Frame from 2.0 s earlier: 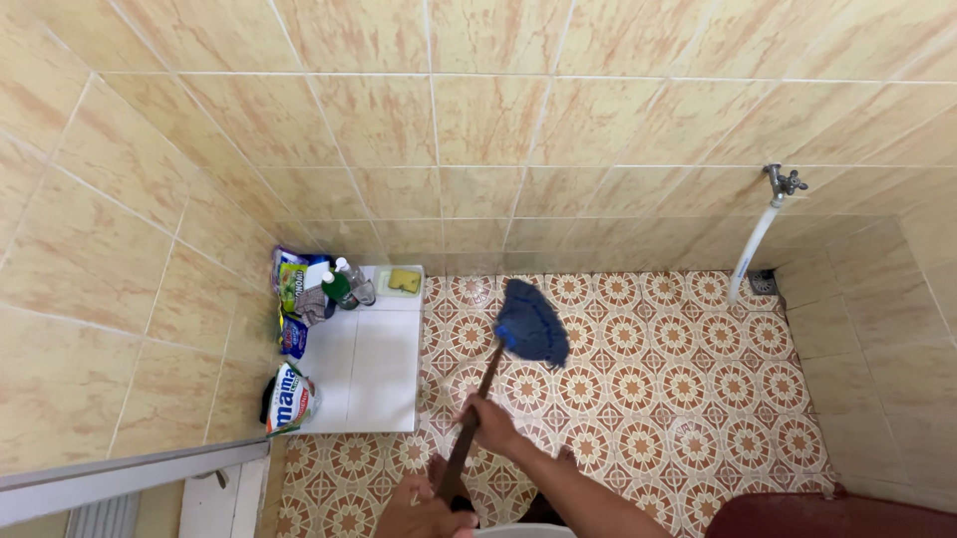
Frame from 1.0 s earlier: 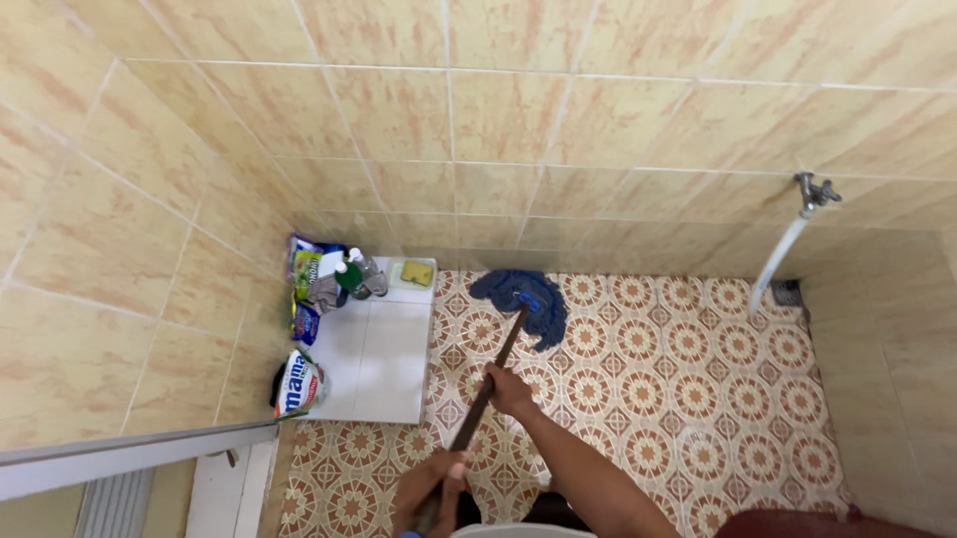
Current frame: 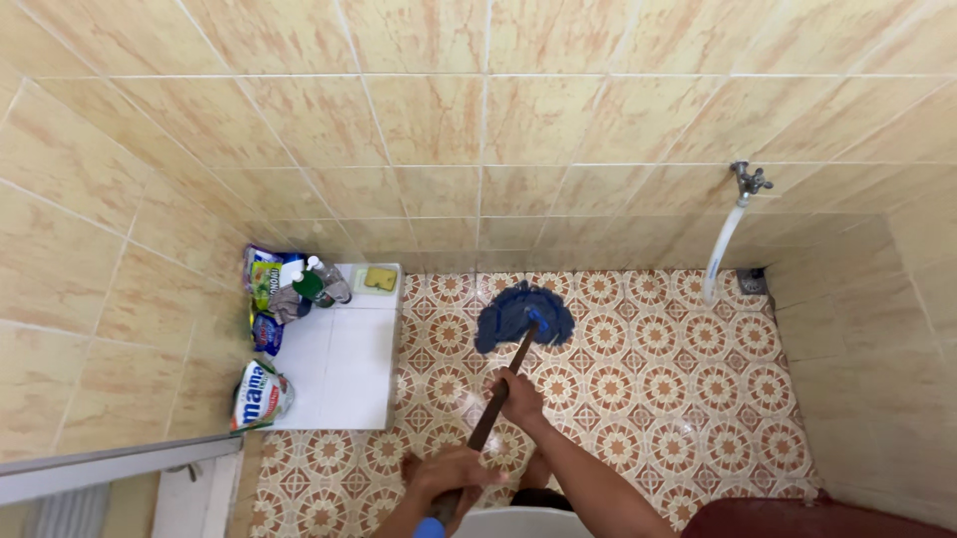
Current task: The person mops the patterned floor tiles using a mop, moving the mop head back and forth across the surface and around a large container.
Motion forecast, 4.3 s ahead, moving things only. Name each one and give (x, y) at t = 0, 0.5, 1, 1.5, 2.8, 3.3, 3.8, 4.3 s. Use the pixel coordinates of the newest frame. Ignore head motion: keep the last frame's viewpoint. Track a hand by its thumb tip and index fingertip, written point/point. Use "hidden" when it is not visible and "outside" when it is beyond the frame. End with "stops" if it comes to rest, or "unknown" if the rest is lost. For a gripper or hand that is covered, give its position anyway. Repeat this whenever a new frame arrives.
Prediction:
blue string mop with brown handle: (513, 368) (583, 389) (613, 367) (569, 361) (679, 331) (686, 331) (756, 319) (716, 331)
left hand: (493, 482)/(507, 477) (565, 480)/(583, 473) (646, 476)/(645, 460) (546, 423)/(561, 404) (695, 396)/(705, 382) (717, 380)/(734, 367) (802, 407)/(812, 401) (712, 373)/(715, 362)
right hand: (487, 385)/(498, 384) (537, 410)/(540, 399) (565, 382)/(569, 379) (540, 373)/(540, 364) (632, 346)/(638, 338) (628, 344)/(635, 344) (705, 334)/(717, 327) (650, 348)/(663, 347)

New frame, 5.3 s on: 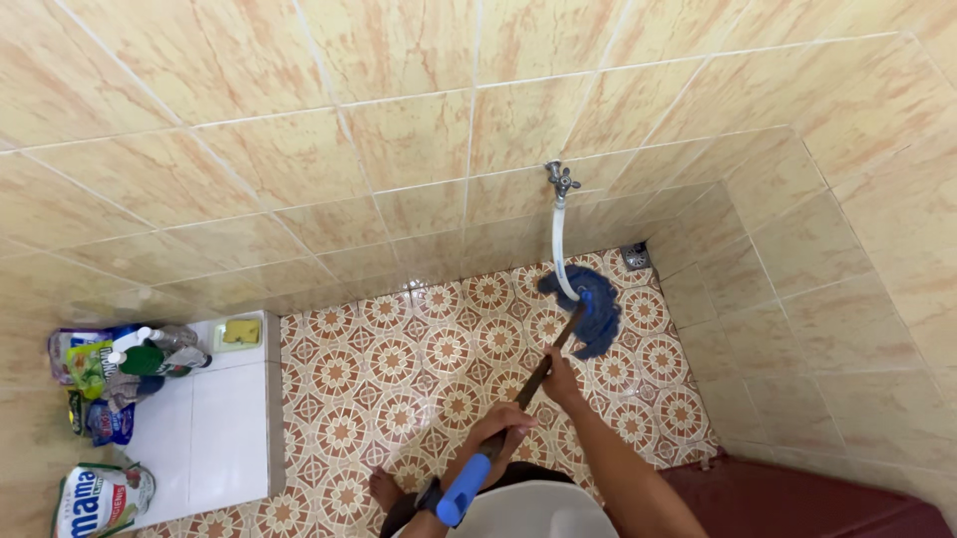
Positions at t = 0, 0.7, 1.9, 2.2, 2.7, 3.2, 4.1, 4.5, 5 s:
blue string mop with brown handle: (553, 351) (482, 400) (611, 368) (581, 382) (469, 422) (549, 412) (588, 417) (519, 440) (562, 424)
left hand: (523, 429)/(530, 425) (393, 507)/(403, 496) (593, 458)/(607, 455) (532, 489)/(544, 485) (355, 484)/(367, 457) (477, 485)/(486, 483) (531, 516)/(546, 513) (438, 522)/(456, 511) (498, 478)/(512, 467)
right hand: (536, 364)/(541, 339) (446, 405)/(458, 398) (585, 388)/(591, 363) (547, 399)/(550, 382) (431, 413)/(443, 420) (517, 404)/(525, 400) (549, 415)/(560, 410) (480, 428)/(488, 427) (527, 414)/(527, 413)

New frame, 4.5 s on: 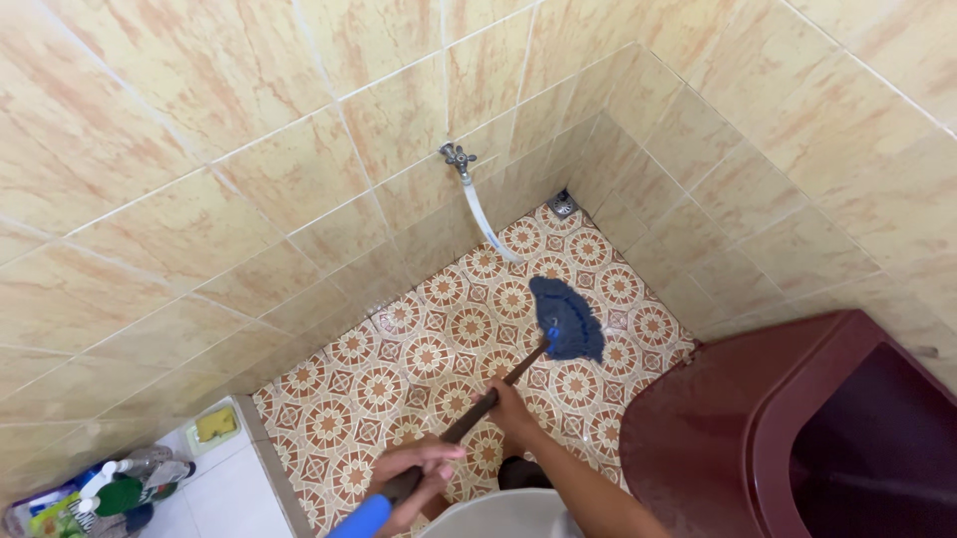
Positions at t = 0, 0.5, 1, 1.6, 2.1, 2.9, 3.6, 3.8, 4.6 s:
blue string mop with brown handle: (505, 383) (538, 355) (606, 317) (564, 359) (500, 423) (630, 368) (605, 402) (576, 422) (615, 386)
left hand: (451, 471)/(460, 452) (492, 414)/(500, 400) (590, 373)/(599, 370) (515, 429)/(523, 420) (421, 483)/(422, 451) (605, 432)/(613, 429) (576, 497)/(590, 493) (531, 520)/(556, 518) (605, 468)/(622, 470)
right hand: (475, 395)/(481, 391) (512, 366)/(512, 365) (581, 332)/(584, 324) (532, 364)/(541, 361) (473, 415)/(484, 413) (595, 377)/(597, 365) (563, 405)/(568, 402) (535, 424)/(542, 422) (573, 396)/(578, 389)

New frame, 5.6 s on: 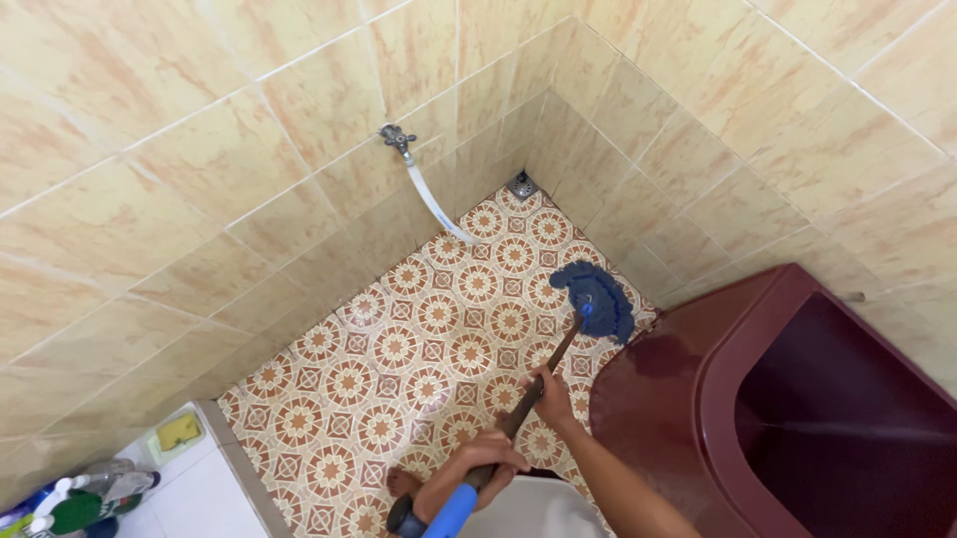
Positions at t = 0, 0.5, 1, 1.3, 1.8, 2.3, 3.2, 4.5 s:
blue string mop with brown handle: (549, 369) (461, 422) (498, 365) (535, 316) (566, 300) (484, 327) (491, 291) (403, 365)
left hand: (519, 464)/(525, 461) outside (460, 436)/(469, 429) (514, 377)/(526, 361) (545, 372)/(556, 365) (449, 411)/(456, 408) (460, 345)/(461, 337) (358, 471)/(368, 457)
right hand: (520, 377)/(530, 366) (443, 432)/(452, 426) (483, 382)/(487, 374) (515, 334)/(516, 331) (547, 326)/(554, 304) (473, 345)/(474, 335) (484, 318)/(484, 310) (409, 395)/(409, 388)

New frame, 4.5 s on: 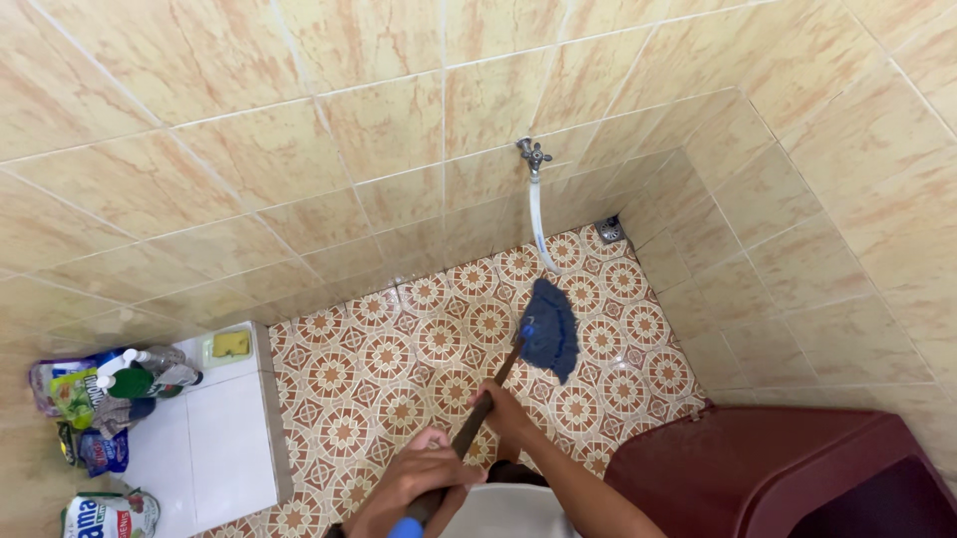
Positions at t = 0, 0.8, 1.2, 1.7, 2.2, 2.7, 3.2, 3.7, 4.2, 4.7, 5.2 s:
blue string mop with brown handle: (496, 383) (574, 335) (605, 329) (557, 370) (473, 434) (516, 397) (552, 344) (524, 400) (383, 515) (401, 492) (479, 389)
left hand: (462, 484)/(480, 477) (560, 408)/(562, 402) (605, 405)/(615, 399) (551, 489)/(562, 486) outside (497, 503)/(506, 491) (541, 426)/(547, 417) outside/(526, 527) outside outside (473, 512)/(479, 513)
right hand: (474, 404)/(477, 398) (549, 357)/(551, 349) (588, 353)/(586, 320) (529, 386)/(530, 360) (447, 454)/(454, 446) (496, 418)/(493, 408) (549, 362)/(546, 329) (498, 412)/(506, 380) (383, 523)/(381, 506) (397, 500)/(406, 497) (492, 402)/(485, 370)

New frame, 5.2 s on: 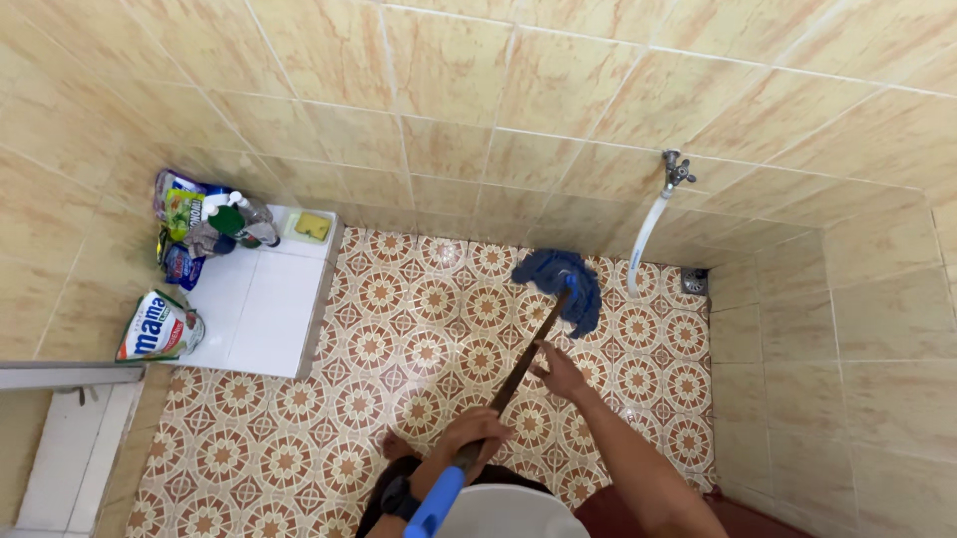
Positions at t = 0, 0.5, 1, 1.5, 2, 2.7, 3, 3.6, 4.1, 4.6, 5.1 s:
blue string mop with brown handle: (535, 345) (486, 364) (327, 395) (340, 401) (406, 372) (235, 402) (210, 399) (256, 341) (239, 390) (315, 341) (326, 351)
left hand: (505, 435)/(512, 436) (418, 498)/(438, 482) outside outside/(253, 536) (343, 512)/(355, 502) outside outside (145, 474)/(144, 467) (54, 515)/(34, 513) (228, 454)/(220, 461) (211, 485)/(198, 492)
right hand: (530, 369)/(535, 339) (464, 375)/(479, 358) (329, 414)/(333, 406) (348, 421)/(351, 413) (411, 382)/(419, 356) (244, 437)/(244, 416) (223, 434)/(223, 421) (272, 363)/(280, 355) (251, 410)/(260, 408) (315, 360)/(317, 354) (326, 367)/(333, 365)

